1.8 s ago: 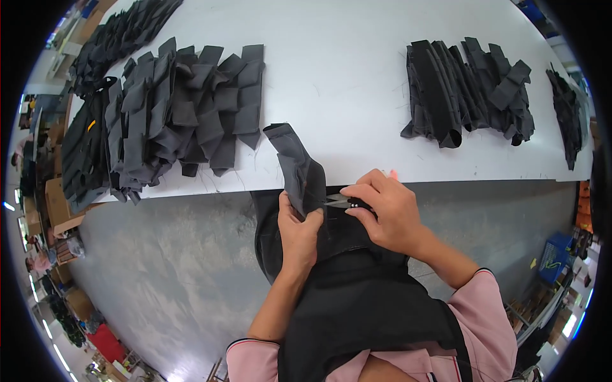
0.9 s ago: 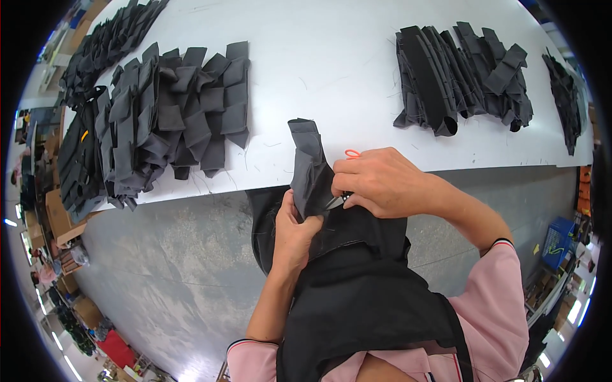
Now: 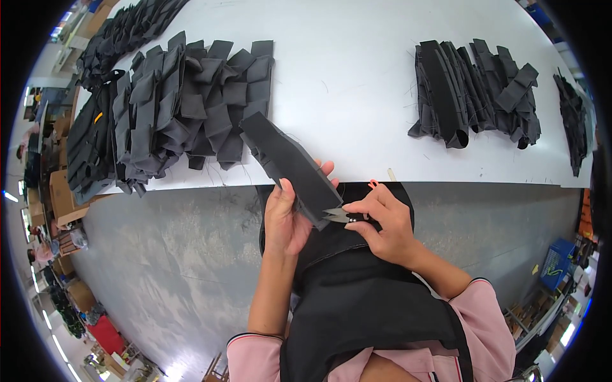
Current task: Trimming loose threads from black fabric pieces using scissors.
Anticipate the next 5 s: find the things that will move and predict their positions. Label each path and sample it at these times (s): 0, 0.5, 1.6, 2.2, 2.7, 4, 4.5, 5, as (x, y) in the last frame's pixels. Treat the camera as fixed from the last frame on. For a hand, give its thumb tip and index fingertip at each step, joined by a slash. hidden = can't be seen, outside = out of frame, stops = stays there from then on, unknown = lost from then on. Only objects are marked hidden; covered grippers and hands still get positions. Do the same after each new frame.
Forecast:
dark gray fabric strip: (292, 170) (293, 168) (296, 168) (301, 175) (304, 175) (300, 190) (292, 180) (306, 193)
thread snips with orange cord: (348, 217) (343, 223) (338, 203) (349, 195) (362, 205) (321, 228) (326, 215) (355, 185)
left hand: (280, 177)/(306, 159) (283, 180)/(308, 161) (294, 186)/(313, 167) (287, 187)/(304, 174) (295, 190)/(311, 178) (304, 193)/(315, 215) (284, 192)/(313, 189) (305, 194)/(315, 185)
right hand: (351, 223)/(351, 208) (349, 228)/(347, 214) (346, 207)/(344, 196) (355, 200)/(354, 186) (361, 208)/(364, 197) (321, 230)/(318, 220) (318, 222)/(316, 199) (357, 194)/(356, 175)

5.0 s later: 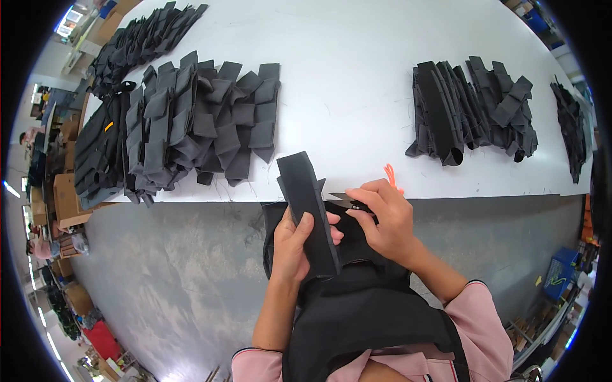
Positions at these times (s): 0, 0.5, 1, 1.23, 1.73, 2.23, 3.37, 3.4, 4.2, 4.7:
dark gray fabric strip: (308, 210) (309, 211) (313, 217) (315, 217) (321, 218) (329, 212) (319, 218) (318, 217) (298, 229) (304, 231)
thread snips with orange cord: (353, 202) (350, 203) (352, 201) (352, 203) (334, 204) (352, 181) (328, 187) (329, 185) (305, 208) (309, 210)
left hand: (307, 210)/(316, 203) (310, 211)/(317, 204) (314, 216)/(321, 209) (318, 214)/(324, 208) (325, 217)/(330, 210) (321, 206)/(327, 192) (304, 185)/(329, 206) (305, 184)/(330, 203) (299, 203)/(321, 178) (305, 200)/(324, 182)
right hand: (355, 211)/(354, 193) (356, 210)/(352, 194) (354, 208)/(353, 195) (357, 211)/(354, 198) (344, 210)/(337, 197) (330, 187)/(329, 181) (317, 192)/(318, 186) (315, 190)/(316, 185) (319, 210)/(310, 197) (318, 214)/(310, 202)

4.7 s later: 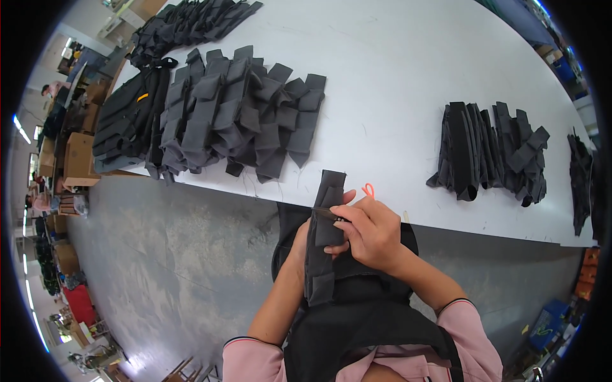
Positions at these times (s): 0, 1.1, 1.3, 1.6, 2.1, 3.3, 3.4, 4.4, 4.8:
dark gray fabric strip: (323, 237) (322, 227) (322, 229) (326, 216) (329, 234) (323, 252) (323, 255) (332, 221) (342, 210)
thread snips with orange cord: (337, 217) (328, 257) (337, 254) (338, 241) (368, 238) (377, 207) (378, 206) (376, 207) (376, 196)
left hand: (330, 208)/(350, 195) (324, 201)/(343, 183) (326, 204)/(348, 187) (311, 195)/(328, 190) (309, 211)/(339, 199) (319, 221)/(349, 208) (323, 223)/(354, 213) (345, 231)/(340, 195) (356, 224)/(330, 173)
right hand: (343, 222)/(340, 209) (334, 260)/(327, 247) (343, 255)/(334, 239) (325, 240)/(333, 226) (353, 241)/(359, 226) (382, 210)/(376, 197) (384, 212)/(378, 198) (379, 207)/(375, 199) (356, 194)/(354, 185)

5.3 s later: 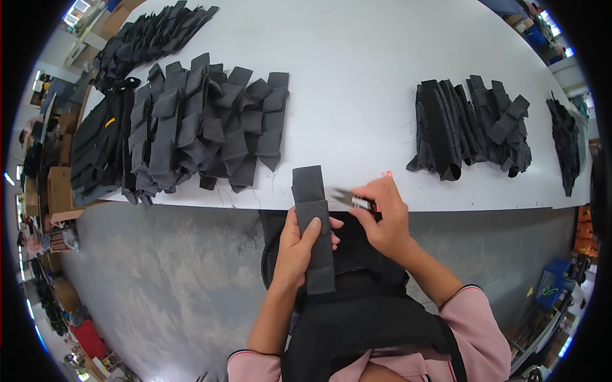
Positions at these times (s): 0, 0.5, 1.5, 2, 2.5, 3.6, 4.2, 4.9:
thread snips with orange cord: (356, 201) (345, 213) (332, 216) (336, 211) (337, 214) (330, 234) (334, 231) (345, 226)
left hand: (319, 217)/(319, 209) (325, 220)/(322, 210) (329, 225)/(307, 195) (324, 223)/(298, 194) (319, 223)/(319, 214) (318, 231)/(321, 228) (322, 235)/(323, 229) (312, 225)/(317, 218)
right hand: (354, 206)/(358, 190) (351, 217)/(350, 206) (338, 221)/(336, 209) (340, 216)/(338, 204) (325, 224)/(328, 215) (338, 239)/(335, 225) (342, 233)/(337, 224) (346, 235)/(344, 223)

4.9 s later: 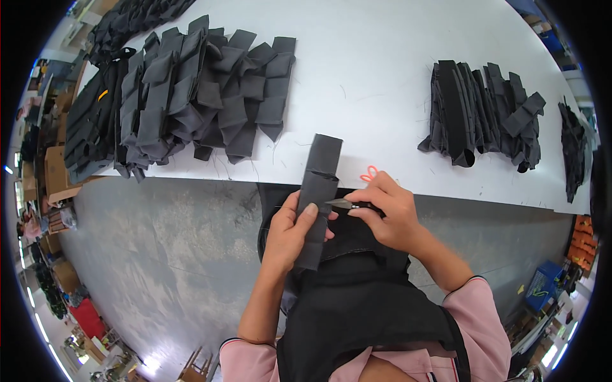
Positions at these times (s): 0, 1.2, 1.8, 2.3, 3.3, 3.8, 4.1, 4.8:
dark gray fabric strip: (318, 201) (316, 197) (318, 198) (313, 199) (320, 207) (327, 209) (328, 205) (329, 201)
thread snips with orange cord: (350, 205) (345, 207) (344, 209) (370, 198) (356, 190) (351, 190) (347, 195) (346, 189)
left hand: (315, 202)/(319, 194) (309, 196)/(319, 195) (310, 197)/(322, 199) (311, 202)/(315, 193) (319, 209)/(324, 199) (329, 215)/(322, 194) (330, 214)/(320, 194) (332, 212)/(320, 191)
right hand: (351, 215)/(350, 202) (352, 213)/(351, 200) (352, 216)/(350, 202) (369, 208)/(370, 190) (360, 198)/(364, 185) (353, 194)/(352, 182) (355, 199)/(351, 187) (351, 192)/(349, 180)

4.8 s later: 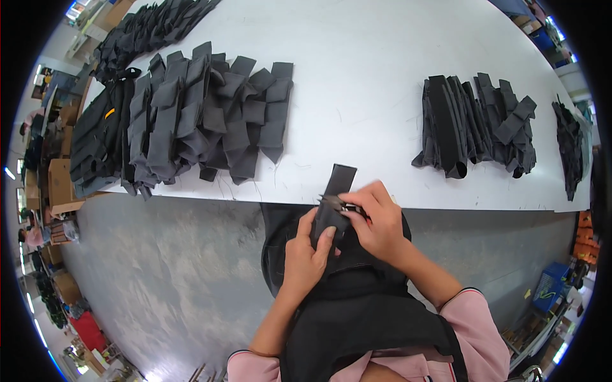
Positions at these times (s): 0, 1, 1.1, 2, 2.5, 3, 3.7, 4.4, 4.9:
dark gray fabric strip: (329, 218) (288, 193) (288, 192) (293, 191) (302, 197) (301, 194) (302, 199) (303, 204) (303, 204)
thread snips with orange cord: (345, 206) (337, 248) (338, 248) (324, 252) (325, 254) (343, 239) (342, 238) (338, 239) (340, 245)
left hand: (332, 228)/(321, 209) (277, 184)/(291, 183) (278, 184)/(290, 183) (283, 185)/(297, 184) (291, 185)/(306, 185) (294, 185)/(307, 183) unknown
right hand: (350, 208)/(347, 198) (345, 255)/(341, 241) (344, 254)/(341, 242) (333, 256)/(326, 245) (342, 261)/(332, 251) (341, 252)/(333, 233) (350, 244)/(345, 229) (348, 244)/(341, 230) (346, 250)/(342, 235)

